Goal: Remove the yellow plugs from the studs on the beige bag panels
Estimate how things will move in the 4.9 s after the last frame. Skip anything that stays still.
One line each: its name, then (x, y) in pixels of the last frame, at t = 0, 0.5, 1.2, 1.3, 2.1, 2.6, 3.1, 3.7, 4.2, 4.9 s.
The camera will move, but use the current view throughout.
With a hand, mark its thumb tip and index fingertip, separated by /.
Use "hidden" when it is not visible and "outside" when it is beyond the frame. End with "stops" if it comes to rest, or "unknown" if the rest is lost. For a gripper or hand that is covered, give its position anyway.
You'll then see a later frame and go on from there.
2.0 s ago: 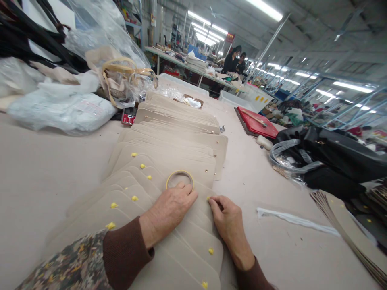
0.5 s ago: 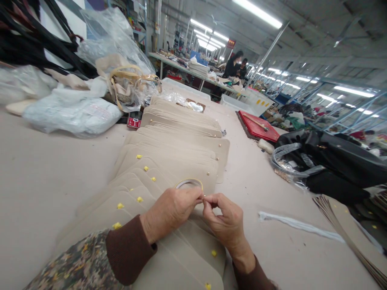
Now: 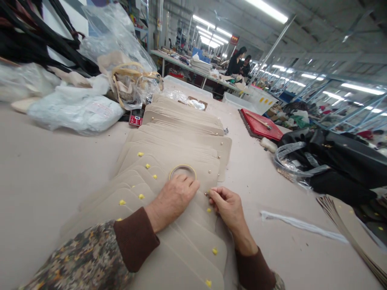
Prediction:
roll of yellow tape: (183, 179) (178, 181) (178, 179) (179, 178) (188, 185) (189, 187) (179, 178) (180, 178) (173, 169) (180, 181)
left hand: (194, 189)/(194, 193) (187, 192)/(190, 195) (187, 189)/(190, 194) (189, 188)/(190, 193) (198, 198)/(204, 190) (197, 195)/(197, 202) (189, 191)/(191, 193) (188, 190)/(191, 193) (181, 180)/(184, 183) (189, 190)/(197, 185)
right hand: (210, 190)/(209, 193) (206, 194)/(204, 198) (207, 192)/(204, 196) (205, 194)/(203, 199) (206, 197)/(199, 200) (209, 188)/(209, 192) (208, 183)/(206, 187) (209, 184)/(206, 185) (202, 195)/(200, 200) (204, 189)/(199, 186)

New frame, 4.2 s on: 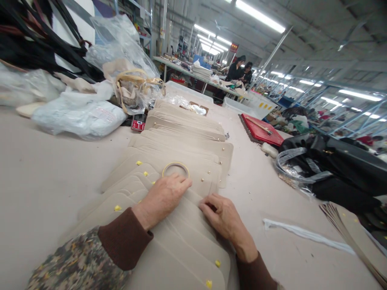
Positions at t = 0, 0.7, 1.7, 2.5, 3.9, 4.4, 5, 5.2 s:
roll of yellow tape: (175, 176) (182, 188) (186, 193) (177, 190) (185, 193) (184, 191) (178, 187) (178, 188)
left hand: (183, 186)/(185, 190) (191, 197)/(199, 193) (193, 203)/(193, 212) (185, 205)/(188, 209) (196, 204)/(204, 192) (195, 203)/(196, 211) (187, 202)/(190, 205) (186, 203)/(190, 206)
right hand: (204, 202)/(202, 208) (206, 196)/(201, 193) (203, 195)/(204, 200) (199, 204)/(197, 206) (204, 204)/(198, 202) (203, 201)/(201, 205) (205, 192)/(203, 197) (206, 191)/(207, 190)

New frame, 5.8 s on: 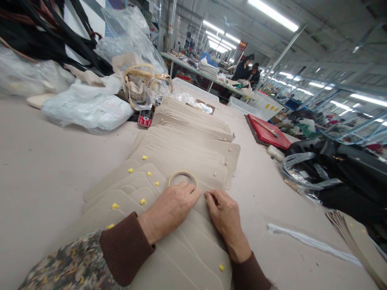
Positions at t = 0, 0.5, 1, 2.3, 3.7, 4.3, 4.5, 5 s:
roll of yellow tape: (183, 184) (190, 191) (191, 192) (186, 185) (195, 187) (186, 185) (183, 184) (190, 187)
left hand: (190, 198)/(194, 202) (202, 203)/(211, 188) (201, 204)/(201, 206) (194, 199)/(198, 202) (201, 201)/(205, 204) (198, 196)/(204, 184) (195, 196)/(201, 187) (201, 200)/(210, 187)
right hand: (209, 195)/(205, 198) (210, 202)/(208, 201) (212, 205)/(205, 207) (211, 198)/(209, 202) (211, 205)/(207, 210) (214, 203)/(210, 204) (212, 202)/(207, 201) (208, 207)/(207, 217)

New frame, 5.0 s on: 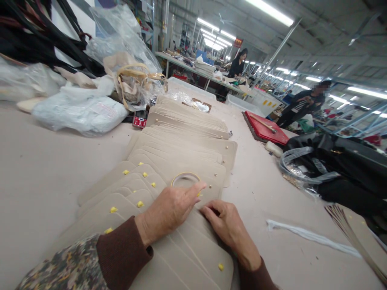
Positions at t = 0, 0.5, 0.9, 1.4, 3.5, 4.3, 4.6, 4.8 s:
roll of yellow tape: (186, 186) (189, 192) (186, 191) (182, 184) (180, 179) (194, 188) (192, 188) (190, 188)
left hand: (197, 199)/(206, 186) (200, 205)/(206, 197) (199, 202)/(199, 207) (192, 198)/(194, 202) (184, 193)/(195, 194) (207, 199)/(215, 185) (204, 199)/(206, 199) (203, 197)/(202, 204)
right hand: (205, 205)/(205, 216) (207, 205)/(201, 207) (207, 204)/(203, 206) (213, 186)/(211, 189) (207, 206)/(203, 209) (213, 199)/(208, 199) (213, 199)/(207, 203) (212, 201)/(207, 203)

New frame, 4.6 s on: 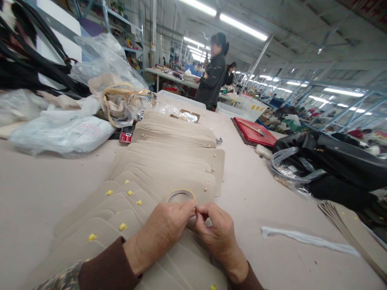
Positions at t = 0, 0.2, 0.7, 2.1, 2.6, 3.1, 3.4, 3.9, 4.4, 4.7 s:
roll of yellow tape: (180, 203) (178, 203) (175, 198) (176, 200) (179, 204) (181, 202) (180, 200) (176, 194) stops
left hand: (193, 213)/(194, 213) (191, 211)/(191, 219) (186, 210)/(187, 215) (184, 215)/(185, 222) (192, 214)/(203, 198) (191, 212)/(193, 216) (192, 211)/(192, 220) (187, 207)/(189, 208) (184, 208)/(186, 211) (183, 208)/(186, 211)
right hand: (202, 213)/(196, 218) (202, 215)/(196, 218) (205, 210)/(205, 215) (202, 215)/(200, 222) (206, 211)/(201, 206) (202, 212)/(197, 216) (199, 205)/(198, 210) (206, 194)/(205, 198) (207, 194)/(208, 197) (205, 194)/(202, 197)

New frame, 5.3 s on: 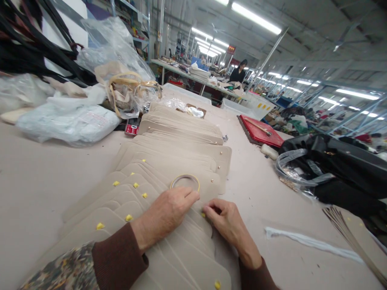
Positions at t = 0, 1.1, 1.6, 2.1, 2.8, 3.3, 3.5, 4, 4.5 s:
roll of yellow tape: (185, 188) (183, 191) (180, 188) (180, 189) (183, 192) (188, 195) (187, 198) (186, 197) (187, 194)
left hand: (192, 201)/(194, 206) (194, 202)/(194, 207) (187, 202)/(191, 205) (187, 203)/(190, 207) (193, 205)/(195, 209) (195, 210)/(204, 210) (196, 211)/(207, 198) (197, 211)/(202, 212) (196, 206)/(197, 214)
right hand: (207, 207)/(205, 213) (211, 197)/(211, 200) (209, 205)/(208, 211) (210, 206)/(210, 211) (207, 215)/(208, 225) (209, 206)/(204, 201) (207, 211)/(201, 206) (207, 210)/(201, 214) (211, 198)/(211, 201)

